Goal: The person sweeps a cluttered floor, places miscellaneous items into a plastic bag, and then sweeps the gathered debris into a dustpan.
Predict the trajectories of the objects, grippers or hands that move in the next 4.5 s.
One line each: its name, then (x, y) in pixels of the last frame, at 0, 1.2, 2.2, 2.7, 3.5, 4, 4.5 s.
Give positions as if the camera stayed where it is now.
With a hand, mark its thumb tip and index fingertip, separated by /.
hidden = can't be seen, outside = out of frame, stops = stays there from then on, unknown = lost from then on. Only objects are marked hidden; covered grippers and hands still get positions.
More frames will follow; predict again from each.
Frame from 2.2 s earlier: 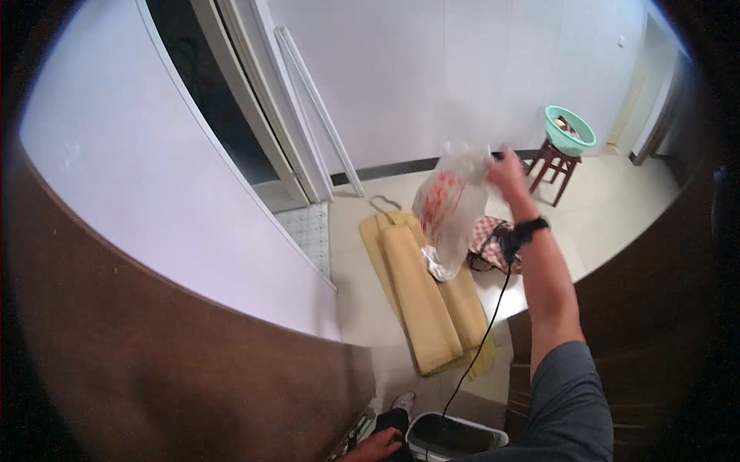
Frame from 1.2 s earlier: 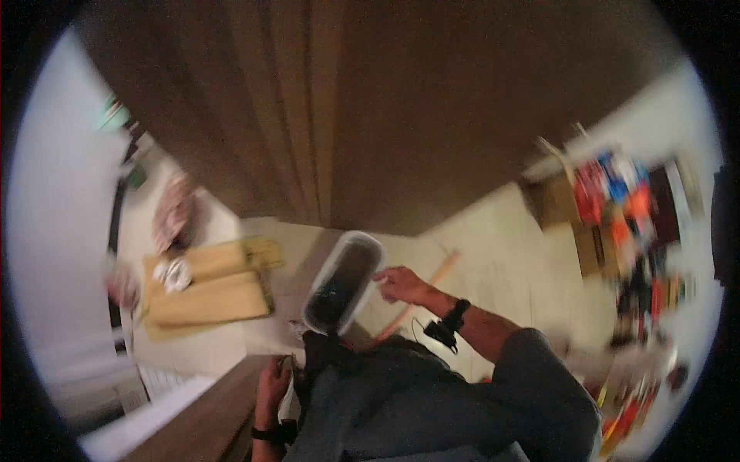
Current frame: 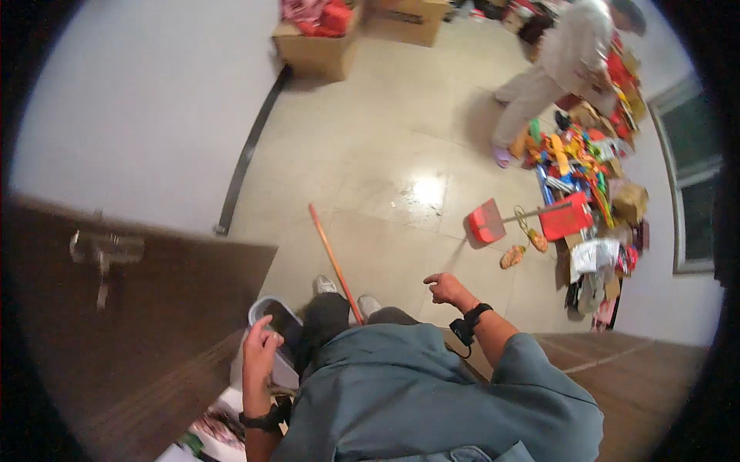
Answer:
pink broom with orange handle: (345, 286) (345, 286) (345, 286) (345, 286) (333, 292) (333, 294) (370, 278)
left hand: (274, 334)/(271, 316) (326, 202)/(333, 192) (299, 240)/(306, 240) (272, 271)/(281, 266) (283, 276)/(289, 272) (299, 271)/(306, 249) (349, 260)/(354, 258)
right hand: (430, 291)/(424, 282) (460, 318)/(460, 310) (355, 337)/(362, 330) (349, 292)/(347, 291) (340, 293)/(339, 294) (349, 312)/(354, 312) (392, 299)/(397, 301)

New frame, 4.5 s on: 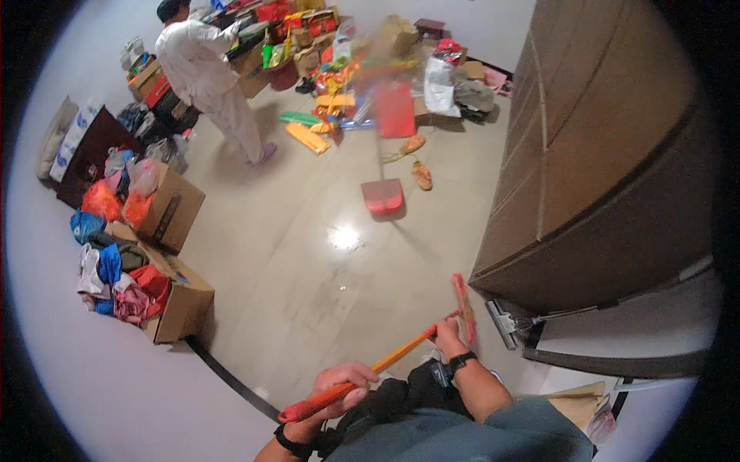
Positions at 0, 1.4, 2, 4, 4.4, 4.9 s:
pink broom with orange handle: (399, 352) (469, 178) (471, 180) (378, 229) (414, 174) (400, 216)
red long-handled dustpan: (383, 198) (382, 185) (373, 236) (352, 359) (350, 344) (358, 344)
orange ornament with gold cord: (422, 176) (422, 176) (422, 176) (352, 241) (351, 231) (361, 213)
left hand: (366, 389)/(366, 384) (382, 161)/(381, 169) (343, 220)/(340, 233) (347, 401)/(351, 410) (342, 387)/(347, 397) (359, 393)/(367, 401)
right hand: (432, 322)/(435, 318) (473, 203)/(471, 199) (483, 207)/(479, 205) (409, 237)/(405, 232) (444, 183)/(438, 183) (436, 212)/(431, 209)

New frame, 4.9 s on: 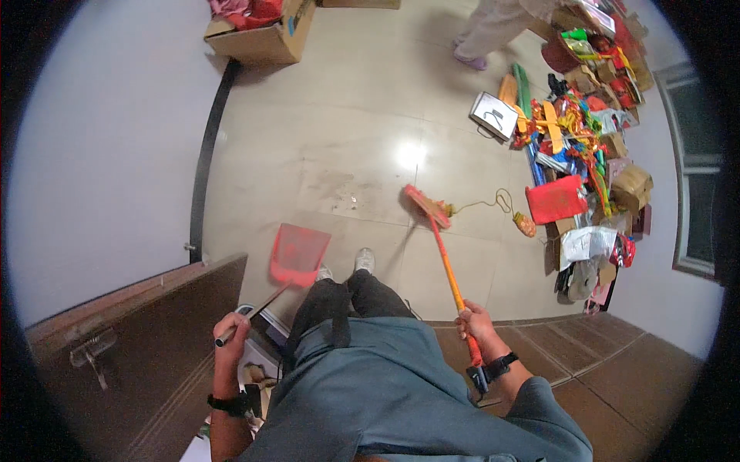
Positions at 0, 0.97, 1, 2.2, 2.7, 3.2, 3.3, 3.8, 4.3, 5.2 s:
pink broom with orange handle: (447, 268) (371, 263) (367, 262) (364, 262) (346, 227) (358, 256) (343, 227) (344, 233) (243, 230) (252, 229)
red long-handled dustpan: (298, 255) (263, 298) (260, 298) (274, 286) (266, 291) (252, 288) (252, 286) (247, 289) (244, 294) (229, 308)
orange ornament with gold cord: (439, 210) (492, 199) stops
left hand: (245, 321)/(242, 331) (241, 352)/(241, 357) (237, 352)/(238, 357) (221, 329)/(215, 324) (219, 357)/(217, 350) (233, 348)/(237, 346) (237, 349)/(240, 346) (251, 354)/(252, 352) (253, 363)/(258, 363) (247, 378)/(252, 382)
right hand: (459, 312)/(461, 298) (385, 293)/(385, 294) (380, 295)/(380, 296) (384, 309)/(382, 301) (366, 272)/(361, 260) (412, 309)/(406, 295) (391, 272)/(387, 260) (401, 266)/(400, 261) (291, 239)/(287, 235) (318, 232)/(305, 226)

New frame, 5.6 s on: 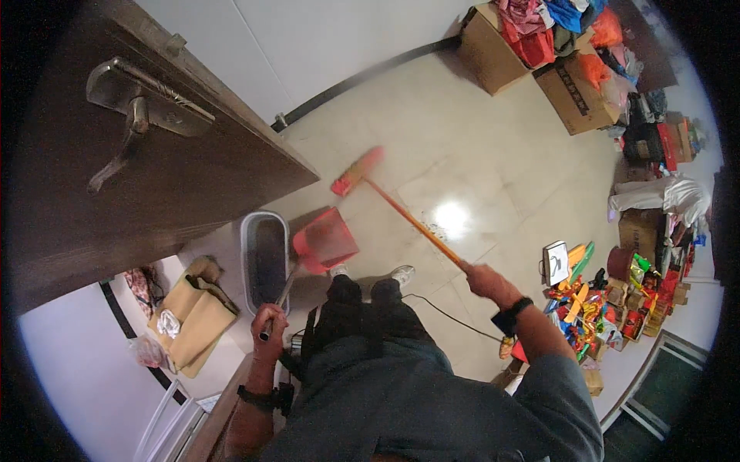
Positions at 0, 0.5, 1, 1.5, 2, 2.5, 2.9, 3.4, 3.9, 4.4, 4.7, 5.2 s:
pink broom with orange handle: (414, 222) (443, 264) (475, 294) (511, 267) (470, 307) (438, 345) (455, 337) (415, 339) (431, 316) (450, 334) (435, 331) (394, 326)
red long-handled dustpan: (324, 240) (336, 241) (347, 249) (400, 247) (403, 260) (366, 270) (350, 280) (353, 279) (353, 271) (353, 265) (363, 260) (359, 260)
left hand: (281, 314)/(280, 319) (261, 309)/(265, 310) (285, 298)/(286, 301) (316, 282)/(318, 289) (331, 268)/(329, 274) (302, 267)/(295, 275) (299, 278)/(293, 282) (299, 263)/(294, 266) (294, 257)/(285, 264) (318, 263)/(308, 271) (327, 262)/(316, 270) (325, 250)/(311, 260)
right hand: (470, 276)/(460, 263) (499, 327)/(492, 314) (515, 349)/(511, 337) (517, 319)/(512, 314) (465, 359)/(462, 355) (431, 387)/(426, 389) (432, 364)/(435, 365) (400, 380)/(399, 371) (409, 362)/(408, 354) (433, 375)/(435, 365) (423, 370)/(423, 368) (400, 393)/(400, 371)

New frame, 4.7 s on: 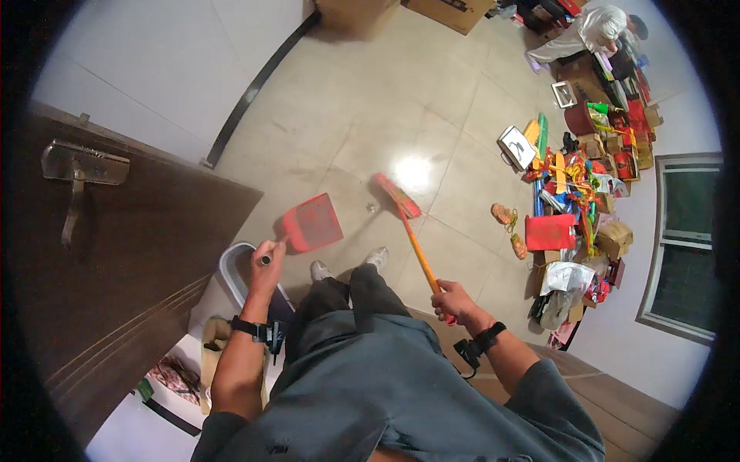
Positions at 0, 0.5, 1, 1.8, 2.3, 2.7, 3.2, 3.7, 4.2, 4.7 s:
pink broom with orange handle: (420, 253) (371, 265) (394, 212) (444, 261) (377, 285) (375, 256) (357, 241) (449, 152) (427, 122) (347, 71)
red long-handled dustpan: (311, 224) (309, 227) (298, 234) (295, 237) (294, 239) (298, 239) (305, 238) (310, 226) (316, 193) (305, 172)
left hand: (281, 243)/(277, 256) (276, 235)/(270, 251) (256, 255)/(258, 267) (247, 257)/(250, 266) (242, 260)/(246, 269) (239, 260)/(244, 263) (228, 252)/(233, 258) (225, 229)/(230, 237) (244, 166)/(249, 175) (223, 216)/(233, 221)
right hand: (432, 295)/(431, 294) (415, 325)/(405, 306) (416, 255)/(415, 254) (458, 299)/(454, 298) (405, 325)/(397, 308) (406, 311)/(401, 289) (398, 282)/(389, 276) (461, 193)/(459, 192) (443, 155)/(440, 158) (395, 98)/(388, 100)

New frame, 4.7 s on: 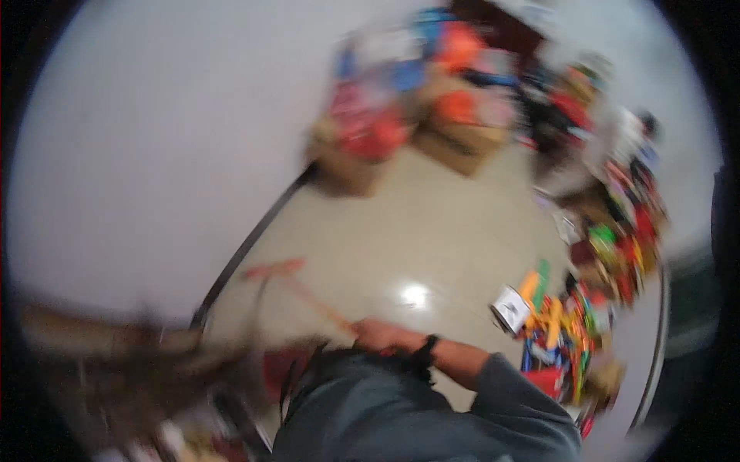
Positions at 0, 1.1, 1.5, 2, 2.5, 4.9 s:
pink broom with orange handle: (321, 305) (244, 284) (252, 306) (241, 319) (290, 335) (297, 414)
red long-handled dustpan: (283, 370) (281, 375) (300, 381) (323, 384) (331, 400) (374, 424)
left hand: (209, 393)/(218, 397) outside outside/(385, 458) (405, 459)/(407, 451) (417, 454)/(419, 444) (445, 411)/(440, 404)
right hand: (362, 342)/(357, 338) (266, 289)/(263, 288) (276, 308)/(275, 307) (263, 317)/(263, 318) (314, 315)/(310, 320) (290, 399)/(293, 401)

